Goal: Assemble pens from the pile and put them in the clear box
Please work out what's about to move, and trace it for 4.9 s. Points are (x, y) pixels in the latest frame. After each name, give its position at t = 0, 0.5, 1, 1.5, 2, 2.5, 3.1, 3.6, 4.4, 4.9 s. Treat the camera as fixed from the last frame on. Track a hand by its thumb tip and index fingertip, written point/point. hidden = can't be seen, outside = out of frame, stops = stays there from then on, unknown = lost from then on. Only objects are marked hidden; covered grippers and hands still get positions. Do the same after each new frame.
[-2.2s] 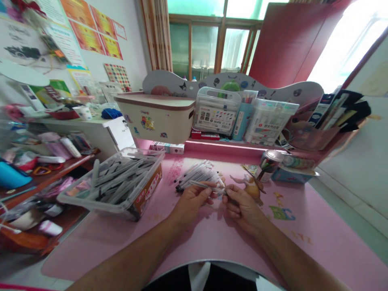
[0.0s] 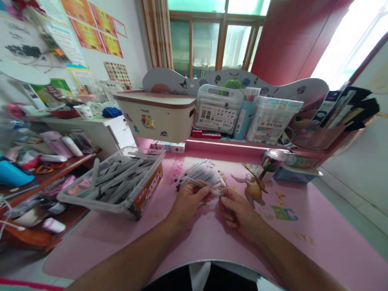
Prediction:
translucent grey gel pen: (204, 185) (203, 185) (189, 187) (207, 194) (213, 212) (211, 211) (203, 198) (151, 148) hidden hidden
translucent grey gel pen: hidden hidden hidden hidden hidden hidden hidden (207, 211) (207, 202) (219, 191)
left hand: (214, 187)/(210, 189) (206, 181)/(204, 184) (188, 172)/(189, 173) (213, 189)/(214, 194) (217, 195)/(225, 200) (217, 196)/(221, 197) (215, 201)/(213, 193) (151, 160)/(158, 157) (150, 151)/(159, 149) (224, 190)/(222, 190)
right hand: (220, 197)/(223, 200) (224, 203)/(225, 197) (223, 227)/(227, 229) (216, 204)/(220, 208) (222, 203)/(217, 208) (222, 216)/(210, 206) (218, 200)/(211, 197) (221, 206)/(216, 209) (224, 204)/(220, 204) (220, 197)/(220, 209)

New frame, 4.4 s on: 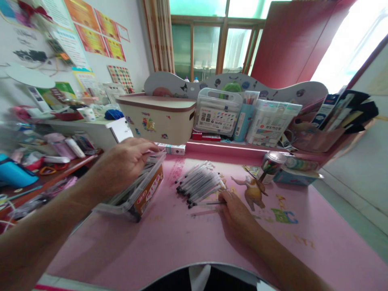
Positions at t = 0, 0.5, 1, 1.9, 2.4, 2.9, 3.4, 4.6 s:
translucent grey gel pen: (207, 204) (219, 194) (213, 195) (207, 198) (202, 214) (209, 191) stops
left hand: (151, 153)/(160, 151) (223, 193)/(222, 193) (217, 189)/(217, 192) (211, 184)/(209, 182) (220, 201)/(218, 201) (213, 187)/(215, 190) (208, 185)/(211, 190) (207, 183)/(208, 188)
right hand: (224, 206)/(220, 207) (219, 199)/(220, 211) (216, 205)/(216, 210) (223, 194)/(218, 202) (224, 193)/(228, 210) (228, 186)/(232, 200) (226, 189)/(229, 203) (223, 190)/(226, 203)

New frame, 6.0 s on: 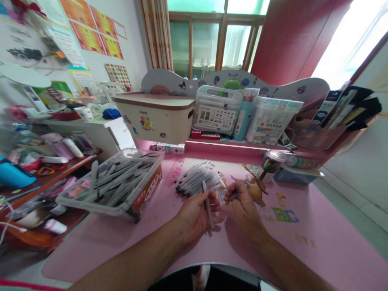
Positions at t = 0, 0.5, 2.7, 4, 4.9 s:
translucent grey gel pen: (208, 205) (211, 215) hidden hidden hidden
left hand: (208, 192)/(213, 196) (212, 201)/(216, 199) (156, 173)/(153, 166) (208, 180)/(208, 186) (213, 190)/(213, 191)
right hand: (231, 202)/(229, 194) (217, 208)/(207, 205) (221, 203)/(217, 203) (215, 201)/(210, 203) (224, 188)/(225, 199)

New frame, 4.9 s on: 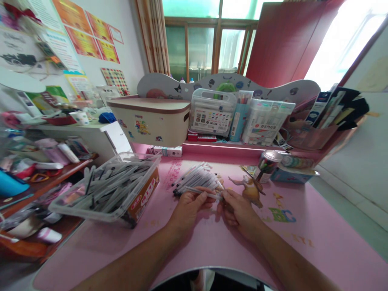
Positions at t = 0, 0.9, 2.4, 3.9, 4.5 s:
translucent grey gel pen: (204, 193) (203, 193) (199, 191) (206, 211) (222, 221)
left hand: (210, 192)/(211, 194) (207, 190)/(207, 192) (200, 186)/(203, 193) (209, 200)/(213, 198) (233, 229)/(227, 238)
right hand: (221, 190)/(223, 201) (220, 192)/(221, 202) (217, 205)/(218, 206) (213, 208)/(204, 197) (210, 203)/(205, 197)

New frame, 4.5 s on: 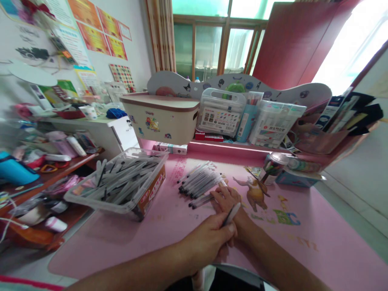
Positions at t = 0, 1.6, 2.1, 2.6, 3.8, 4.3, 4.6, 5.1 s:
translucent grey gel pen: (202, 200) (207, 205) (217, 206) (223, 182) (211, 199) (211, 220) (211, 201) (208, 191)
translucent grey gel pen: (204, 203) (209, 208) hidden hidden hidden hidden hidden (214, 205)
left hand: (240, 228)/(233, 237) (143, 148)/(150, 148) (210, 226)/(213, 230) (223, 223)/(224, 206) (218, 193)/(217, 203) (227, 211)/(228, 209) (222, 204)/(224, 192) (215, 189)/(216, 192)
right hand: (215, 202)/(210, 196) (225, 206)/(217, 204) (228, 202)/(224, 200) (233, 191)/(228, 188) (219, 206)/(215, 218) (230, 190)/(231, 208) (229, 189)/(234, 205) (225, 195)/(224, 198)

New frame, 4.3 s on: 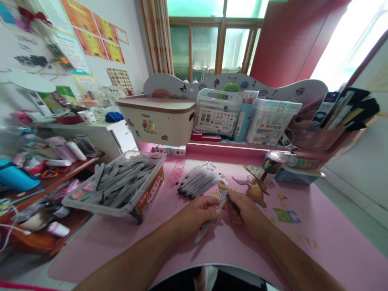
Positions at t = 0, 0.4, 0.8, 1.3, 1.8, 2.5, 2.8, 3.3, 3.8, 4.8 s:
translucent grey gel pen: (210, 221) (210, 202) (206, 191) (206, 192) (205, 192) (204, 192) (203, 190) (192, 183) (202, 193) (213, 212)
left hand: (225, 211)/(227, 209) (220, 204)/(222, 192) (212, 189)/(215, 192) (213, 189)/(216, 193) (211, 188)/(214, 193) (211, 188)/(214, 194) (208, 185)/(210, 191) (190, 175)/(197, 180) (212, 188)/(210, 190) (215, 200)/(222, 202)
right hand: (228, 189)/(230, 207) (227, 189)/(233, 205) (224, 194)/(222, 197) (225, 190)/(228, 204) (223, 196)/(226, 203) (223, 192)/(225, 206) (222, 204)/(228, 199) (223, 207)/(225, 208) (221, 204)/(226, 208) (231, 198)/(225, 195)

